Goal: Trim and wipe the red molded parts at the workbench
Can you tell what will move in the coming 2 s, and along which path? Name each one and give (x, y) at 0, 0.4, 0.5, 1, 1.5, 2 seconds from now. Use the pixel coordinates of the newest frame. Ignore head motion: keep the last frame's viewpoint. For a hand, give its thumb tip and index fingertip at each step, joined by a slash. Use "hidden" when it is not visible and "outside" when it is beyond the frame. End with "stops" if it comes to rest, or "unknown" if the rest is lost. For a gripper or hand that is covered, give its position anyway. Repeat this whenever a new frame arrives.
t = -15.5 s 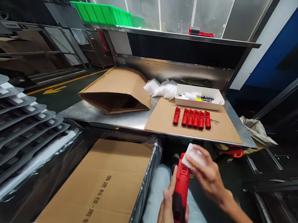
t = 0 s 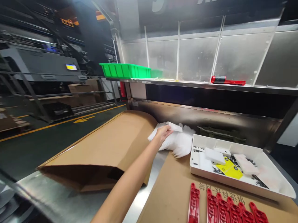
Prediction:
white foam sleeve: (173, 127) (195, 167) (199, 189) outside hidden hidden
left hand: (171, 124)/(171, 125) (194, 164)/(193, 168) (205, 196)/(199, 187) outside unknown

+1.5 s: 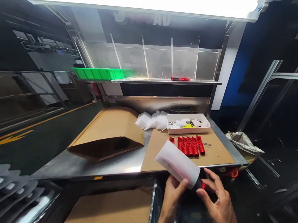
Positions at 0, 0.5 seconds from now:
red molded part with black grip: (185, 172) (188, 200)
white foam sleeve: (177, 164) (182, 194)
left hand: (186, 181)/(185, 173) (178, 195)/(183, 191)
right hand: (200, 189)/(205, 170) (196, 192)/(196, 185)

